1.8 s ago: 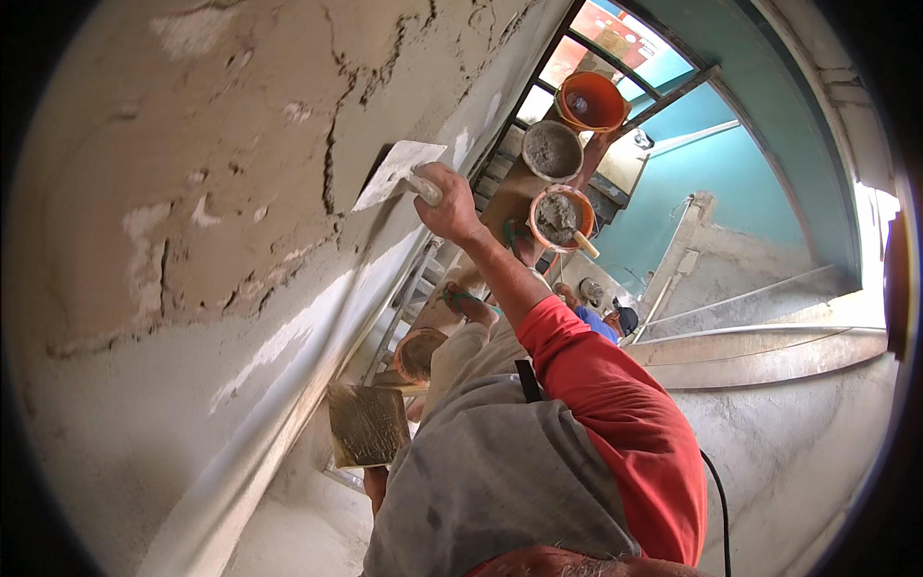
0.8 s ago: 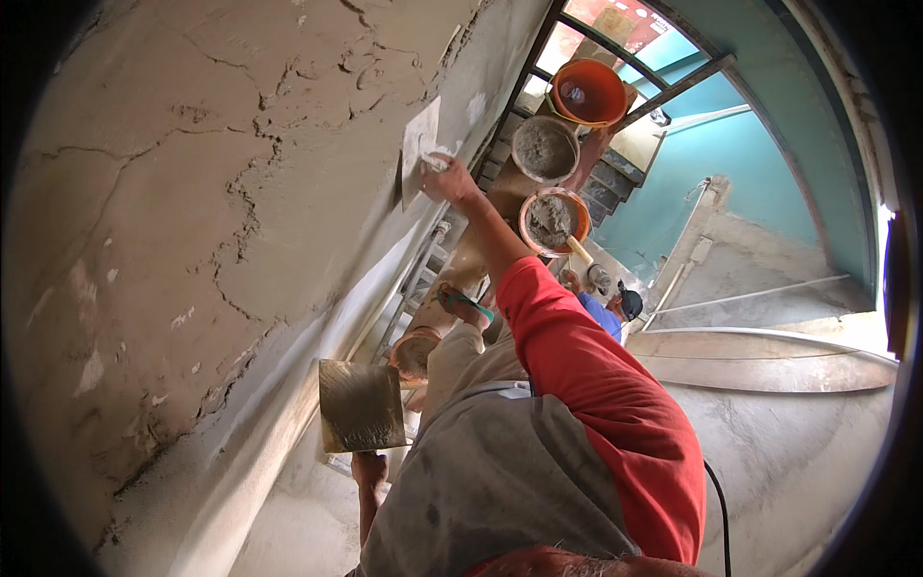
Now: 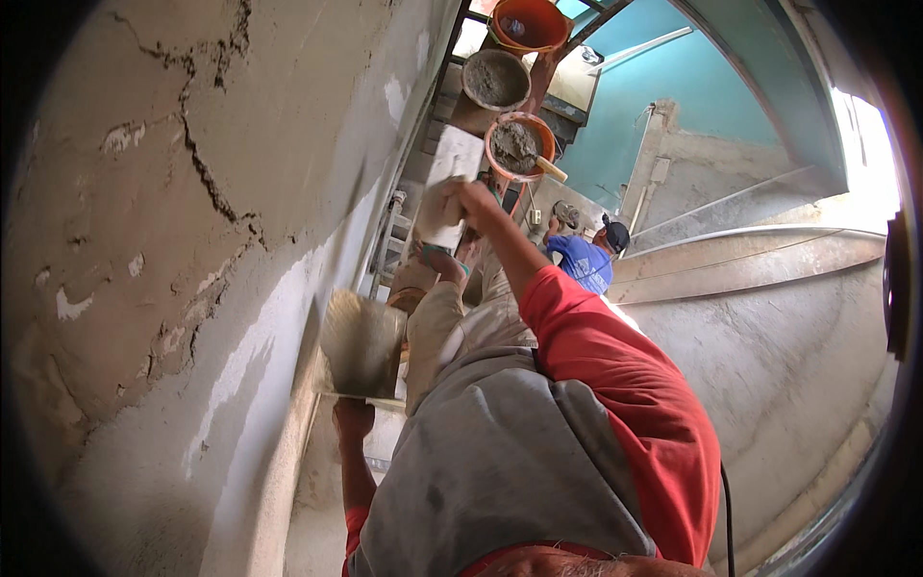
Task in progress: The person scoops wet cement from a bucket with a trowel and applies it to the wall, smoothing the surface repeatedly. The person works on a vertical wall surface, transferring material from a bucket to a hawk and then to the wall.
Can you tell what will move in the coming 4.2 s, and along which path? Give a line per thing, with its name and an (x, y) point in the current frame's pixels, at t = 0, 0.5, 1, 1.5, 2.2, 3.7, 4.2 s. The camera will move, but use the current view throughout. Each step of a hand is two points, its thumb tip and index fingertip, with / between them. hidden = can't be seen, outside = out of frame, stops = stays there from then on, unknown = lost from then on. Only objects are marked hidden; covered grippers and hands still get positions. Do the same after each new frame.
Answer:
flat rectangular steel finishing trowel: (448, 188) (454, 190) (501, 163) (581, 140) (565, 147) (501, 135) (526, 156)
square plastering hawk: (362, 346) (381, 334) (401, 282) (446, 256) (406, 302) (419, 297) (422, 295)
orange bucket of wet cement: (519, 146) (519, 146) (519, 146) (519, 146) (520, 146) (461, 160) (461, 160)
left hand: (363, 405)/(359, 394) (382, 388)/(367, 370) (410, 330)/(404, 315) (449, 304)/(445, 290) (420, 364)/(422, 348) (441, 351)/(439, 335) (439, 344)/(435, 330)
right hand: (445, 194)/(443, 193) (444, 196)/(449, 198) (505, 175)/(503, 175) (593, 141)/(584, 144) (573, 145)/(567, 148) (508, 140)/(506, 145) (535, 166)/(540, 164)

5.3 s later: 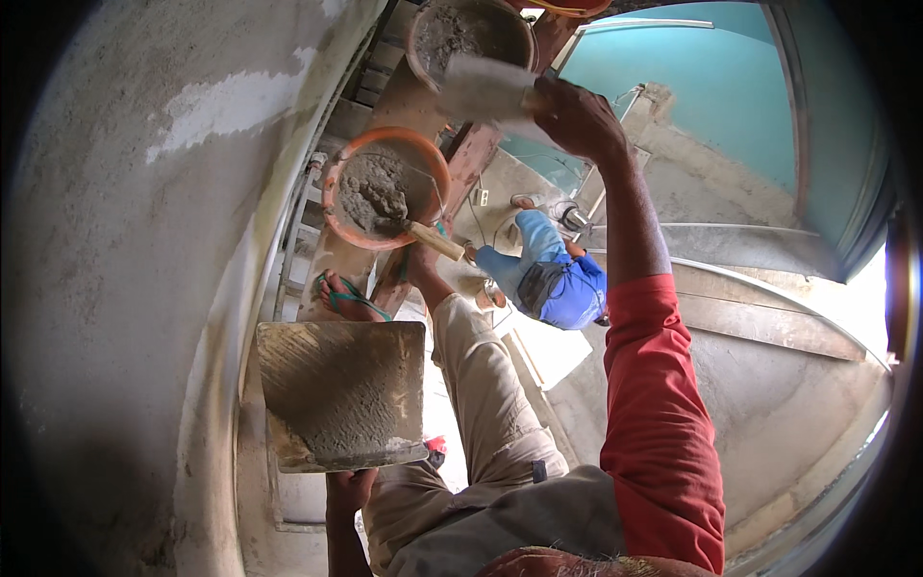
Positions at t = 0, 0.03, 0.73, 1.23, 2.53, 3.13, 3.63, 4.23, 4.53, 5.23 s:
flat rectangular steel finishing trowel: (498, 95) (494, 76) (491, 37) (540, 60) stops
square plastering hawk: (343, 394) (344, 394) (340, 389) (339, 384) (327, 297) (311, 260) (311, 256) (307, 296) (341, 264) (345, 272)
wooden-handled scooping trowel: (414, 229) (414, 229) (414, 229) (418, 226) (420, 165) (415, 175) (397, 196) (408, 211) (403, 242) (452, 177)
left hand: (371, 465)/(367, 453) (373, 465)/(368, 452) (372, 464)/(365, 449) (369, 460)/(364, 447) (332, 362)/(322, 352) (305, 326)/(297, 301) (308, 327)/(301, 308) (321, 363)/(311, 344) (346, 344)/(341, 335) (350, 352)/(347, 330)
right hand: (540, 114)/(535, 96) (540, 103)/(538, 85) (510, 48)/(523, 31) (432, 231)/(445, 232) (423, 179)/(426, 165) (432, 196)/(438, 189) (402, 210)/(415, 205) (422, 231)/(428, 230) (431, 283)/(440, 274) (453, 214)/(457, 211)

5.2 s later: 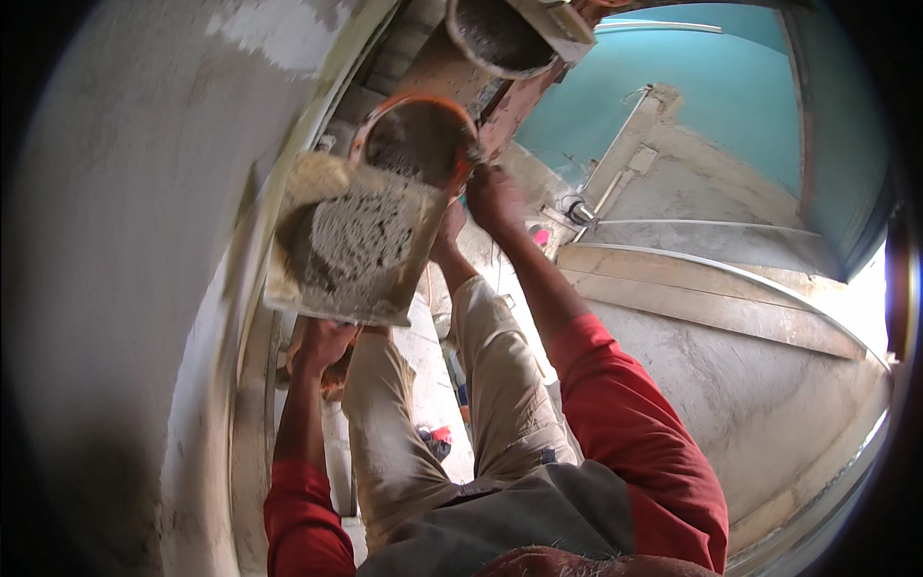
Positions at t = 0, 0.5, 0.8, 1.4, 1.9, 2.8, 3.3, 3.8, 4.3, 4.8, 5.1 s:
flat rectangular steel finishing trowel: (557, 25) (550, 16) (523, 34) (802, 350) (573, 567) hidden hidden hidden hidden hidden hidden
square plastering hawk: (356, 239) (350, 265) (356, 268) (416, 290) (531, 355) outside (245, 435) (236, 459) (217, 466) (217, 440) (215, 455)
wooden-handled scooping trowel: (467, 151) (421, 184) stops
left hand: (356, 322)/(355, 299) (351, 346)/(349, 331) (357, 353)/(352, 329) (408, 434)/(412, 399) (419, 489)/(417, 453) outside (328, 483)/(309, 467) (311, 498)/(289, 485) (289, 506)/(270, 489) (288, 487)/(272, 468) (290, 496)/(272, 479)
right hand: (468, 184)/(472, 183) (560, 34)/(578, 11) (557, 55)/(567, 45) (796, 374)/(772, 340) (553, 547)/(576, 549) unknown

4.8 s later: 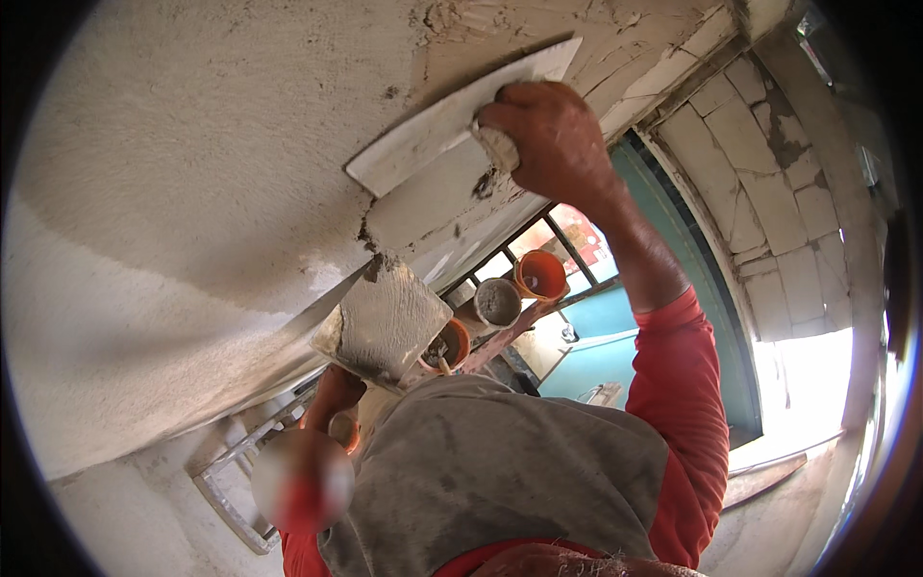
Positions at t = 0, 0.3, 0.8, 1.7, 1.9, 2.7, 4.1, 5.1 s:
flat rectangular steel finishing trowel: (464, 118) (481, 43) (462, 258) (317, 286) (417, 235) (478, 214) (487, 318) (494, 311)
square plastering hawk: (384, 323) (381, 323) (355, 357) (314, 396) (311, 391) (333, 386) (380, 369) (429, 362)
left hand: (359, 383)/(361, 369) (363, 382)/(363, 368) (336, 417)/(341, 401) (308, 447)/(310, 434) (306, 449)/(307, 436) (319, 446)/(323, 426) (355, 416)/(354, 414) (427, 403)/(421, 408)
right hand: (517, 144)/(490, 120) (584, 62)/(568, 38) (460, 270)/(457, 260) (333, 326)/(331, 317) (407, 272)/(410, 259) (469, 227)/(467, 224) (480, 346)/(486, 331) (490, 328)/(495, 323)

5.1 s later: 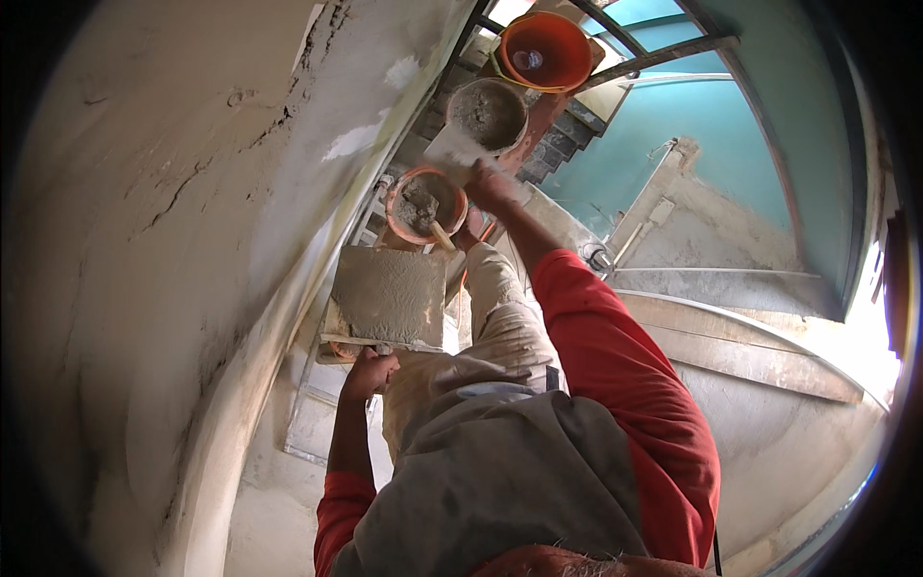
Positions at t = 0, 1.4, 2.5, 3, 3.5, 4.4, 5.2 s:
flat rectangular steel finishing trowel: (464, 162) (480, 143) stops
square plastering hawk: (387, 297) (389, 281) (398, 226) (400, 249) (371, 268) (409, 227) (374, 265)
wooden-handled scooping trowel: (436, 228) (445, 214) hidden (432, 212) (437, 216) (416, 274) (446, 193)
left hand: (396, 362)/(389, 373) (385, 319)/(387, 307) (410, 269)/(406, 257) (398, 291)/(395, 277) (376, 311)/(374, 305) (397, 287)/(397, 274) (367, 313)/(369, 303)
right hand: (470, 184)/(479, 167) (453, 223)/(459, 211) (440, 243)/(438, 236) (443, 243)/(440, 235) (454, 240)/(446, 225) (444, 286)/(441, 275) (442, 212)/(448, 216)

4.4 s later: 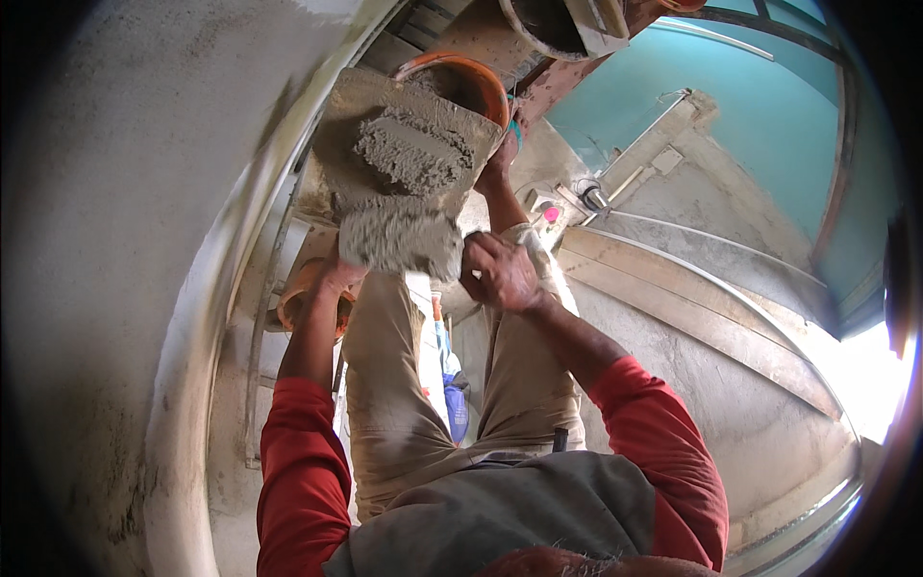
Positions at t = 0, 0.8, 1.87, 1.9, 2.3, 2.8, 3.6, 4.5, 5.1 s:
flat rectangular steel finishing trowel: (598, 22) (598, 22) (598, 22) (598, 22) (598, 22) outside (820, 368) hidden hidden
square plastering hawk: (401, 151) (342, 215) (361, 193) (363, 191) (364, 199) (359, 218) (481, 179) hidden (802, 495)
wooden-handled scooping trowel: (425, 242) (463, 103) (444, 189) (445, 206) (516, 178) (462, 139) (462, 139) (462, 139) hidden
left hand: (380, 249)/(379, 227) (335, 298)/(336, 279) (351, 288)/(348, 264) (355, 285)/(353, 261) (355, 297)/(357, 275) (350, 314)/(350, 295) (431, 346)/(443, 313) unknown
right hand: (472, 264)/(470, 247) (454, 131)/(460, 137) (487, 247)/(489, 230) (481, 251)/(483, 238) (519, 240)/(520, 213) (603, 18)/(630, 7) (788, 287)/(764, 278) unknown

